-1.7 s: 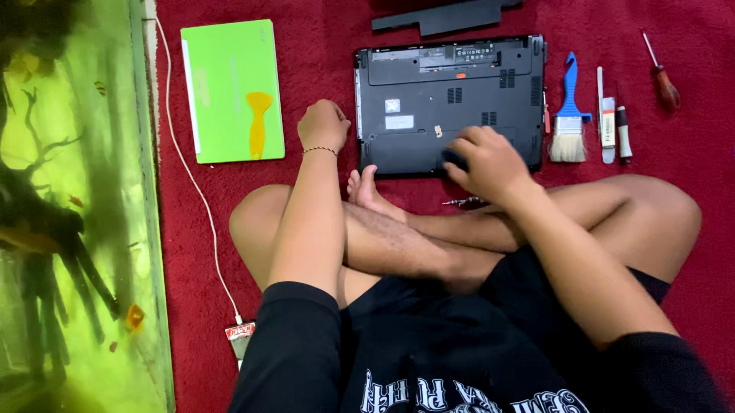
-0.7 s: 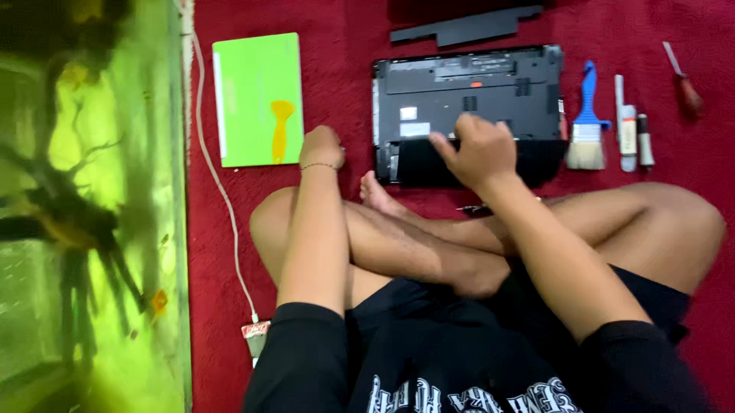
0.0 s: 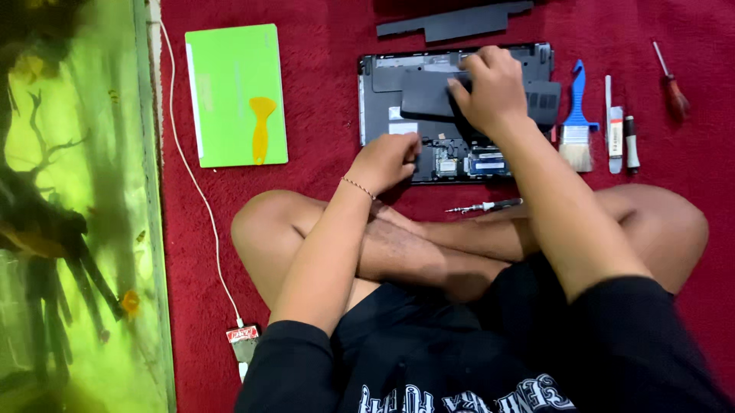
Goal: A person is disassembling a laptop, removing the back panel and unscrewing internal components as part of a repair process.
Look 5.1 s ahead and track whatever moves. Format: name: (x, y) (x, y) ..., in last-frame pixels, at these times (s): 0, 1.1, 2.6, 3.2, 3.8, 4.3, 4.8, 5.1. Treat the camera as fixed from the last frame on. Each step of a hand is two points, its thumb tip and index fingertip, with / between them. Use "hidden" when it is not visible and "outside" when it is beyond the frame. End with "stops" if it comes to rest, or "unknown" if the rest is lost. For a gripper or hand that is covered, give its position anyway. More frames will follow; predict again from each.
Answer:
left hand: (406, 165)/(413, 157) (430, 166)/(431, 162) (425, 144)/(437, 143) (426, 156)/(431, 161) (427, 156)/(433, 141) (427, 163)/(435, 149) stops
right hand: (451, 81)/(464, 65) (446, 153)/(443, 149) (447, 158)/(449, 155) (450, 154)/(445, 150) (449, 151)/(449, 146) (448, 160)/(447, 153) (449, 156)/(449, 151) (448, 152)/(447, 149)

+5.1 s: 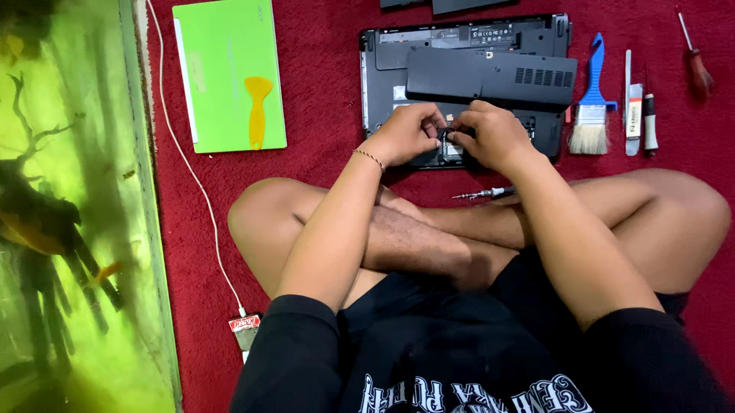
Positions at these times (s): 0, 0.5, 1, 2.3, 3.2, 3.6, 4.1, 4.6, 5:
black and silver precision screwdriver: (494, 192) (494, 192) (494, 192) (494, 192) (494, 192) (494, 192) (494, 192) (478, 198) (492, 174)
left hand: (436, 144)/(443, 128) (434, 143)/(440, 129) (435, 142)/(440, 127) (433, 143)/(437, 130) (433, 141)/(436, 139) (435, 137)/(435, 136) (438, 130)/(428, 127) (408, 105)/(405, 98) (391, 104)/(388, 77)
right hand: (458, 134)/(457, 130) (457, 137)/(457, 132) (457, 134)/(458, 131) (454, 136)/(454, 133) (454, 140)/(453, 138) (459, 144)/(462, 132) (457, 136)/(462, 131) (488, 189)/(493, 190) (485, 175)/(486, 169)

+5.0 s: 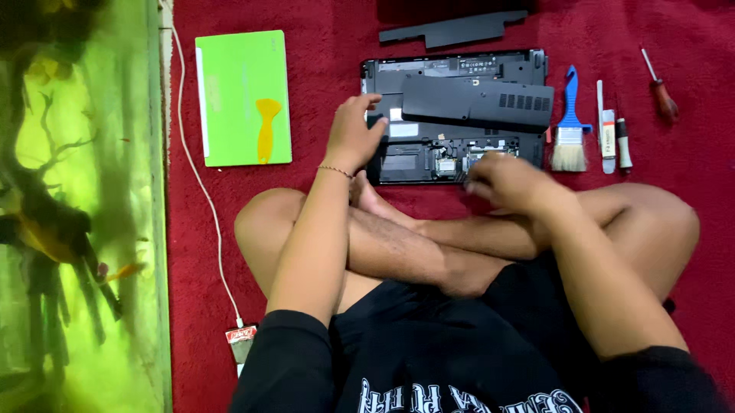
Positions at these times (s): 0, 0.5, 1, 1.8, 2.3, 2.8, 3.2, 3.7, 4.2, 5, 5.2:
black laptop access panel: (478, 102) (474, 108) (442, 154) (447, 155) (449, 158) (446, 159) stops
black and silver precision screwdriver: (475, 184) (554, 102) (515, 139) (520, 135) (518, 137) (528, 132) (510, 136) (507, 134) (493, 139) (457, 149) (476, 144)
left hand: (384, 123)/(382, 99) (406, 125)/(402, 95) (371, 154)/(375, 128) (378, 156)/(381, 133) (381, 163)/(383, 140) (381, 167)/(381, 147) (381, 162)/(376, 145) (382, 165)/(376, 147) (384, 171)/(369, 139) (403, 186)/(405, 157) (399, 154)/(397, 139)
right hand: (470, 186)/(471, 181) (530, 113)/(549, 107) (495, 157)/(504, 134) (500, 156)/(506, 134) (501, 160)/(511, 136) (501, 163)/(527, 133) (490, 174)/(509, 134) (491, 175)/(511, 135) (486, 178)/(504, 149) (455, 161)/(462, 156) (469, 162)/(480, 147)

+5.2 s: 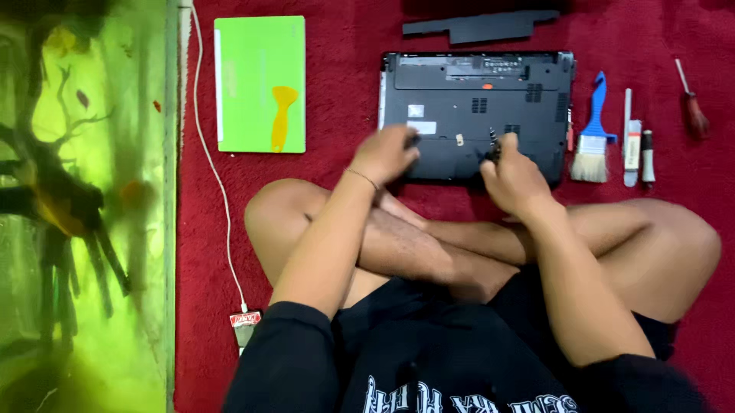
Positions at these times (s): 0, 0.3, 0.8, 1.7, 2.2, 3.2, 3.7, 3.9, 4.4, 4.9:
black and silver precision screwdriver: (496, 148) (496, 135) (511, 124) (506, 134) (507, 136) (429, 138) (426, 137) (424, 137) (397, 131) (382, 124)
tiny screw: hidden hidden hidden (432, 118) (432, 119) (386, 145) (389, 144) (389, 145) hidden hidden
left hand: (416, 153)/(415, 137) (360, 111)/(366, 102) (377, 97)/(382, 93) (428, 120)/(429, 114) (428, 122)/(430, 116) (382, 143)/(384, 139) (386, 145)/(378, 137) (388, 145)/(379, 137) (393, 140)/(390, 101) (380, 124)/(392, 60)
right hand: (487, 166)/(500, 152) (498, 156)/(496, 128) (516, 137)/(524, 126) (535, 132)/(545, 135) (536, 134)/(545, 138) (437, 138)/(442, 133) (430, 134)/(436, 131) (427, 138)/(435, 133) (390, 136)/(403, 108) (382, 122)/(392, 89)

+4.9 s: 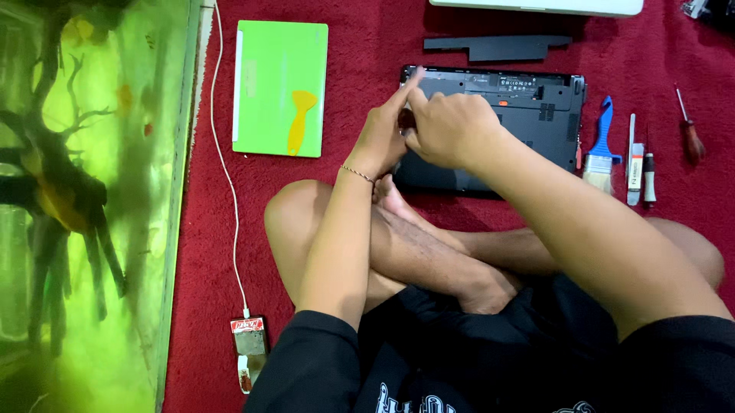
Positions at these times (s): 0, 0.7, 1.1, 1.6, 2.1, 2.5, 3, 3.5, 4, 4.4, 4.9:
black and silver precision screwdriver: (408, 132) hidden hidden (406, 131) hidden hidden hidden (468, 145) (542, 155) (541, 157) (542, 162)
left hand: (403, 132)/(422, 70) (434, 147)/(415, 73) (416, 142)/(420, 74) (431, 151)/(421, 65) (430, 143)/(428, 96) (358, 139)/(350, 110) (386, 129)/(392, 119) (386, 123)/(387, 125) (467, 140)/(469, 146) (462, 138)/(466, 140) (462, 149)/(467, 153)
right hand: (410, 129)/(419, 99) (427, 132)/(427, 114) (420, 129)/(432, 124) (418, 124)/(428, 117) (416, 134)/(416, 88) (417, 130)/(431, 122) (416, 140)/(420, 124) (478, 149)/(491, 138) (552, 152)/(574, 159) (552, 152)/(574, 160) (549, 159)/(573, 161)

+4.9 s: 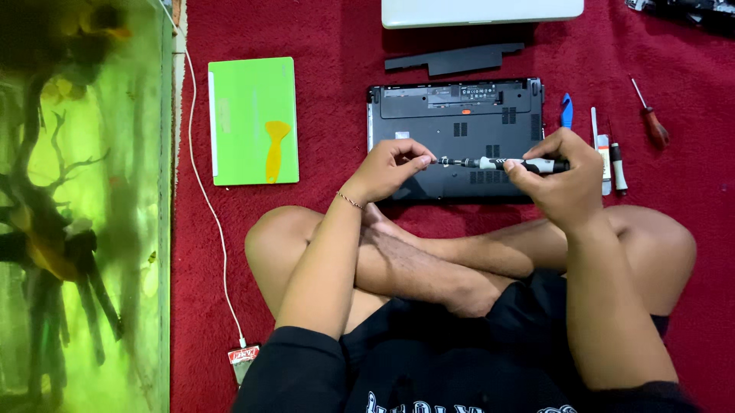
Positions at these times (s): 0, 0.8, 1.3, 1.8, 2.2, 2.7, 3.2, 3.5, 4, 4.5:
black and silver precision screwdriver: (503, 164) (483, 160) (481, 158) (470, 153) (459, 155) (456, 156) (448, 147) (449, 149) (446, 151) (451, 146)
left hand: (428, 159)/(434, 162) (433, 192)/(441, 167) (433, 193)/(442, 166) (437, 178)/(439, 156) (442, 171)/(443, 160) (449, 170)/(452, 121) (468, 164)/(468, 99) (467, 168)/(460, 99) (472, 170)/(454, 93) (453, 154)/(445, 83)
right hand: (510, 160)/(531, 159) (488, 161)/(501, 154) (479, 159)/(494, 152) (472, 152)/(489, 141) (465, 141)/(483, 136) (449, 154)/(468, 130) (464, 142)/(472, 136) (462, 145)/(475, 138) (462, 145)/(472, 132) (451, 148)/(464, 124)

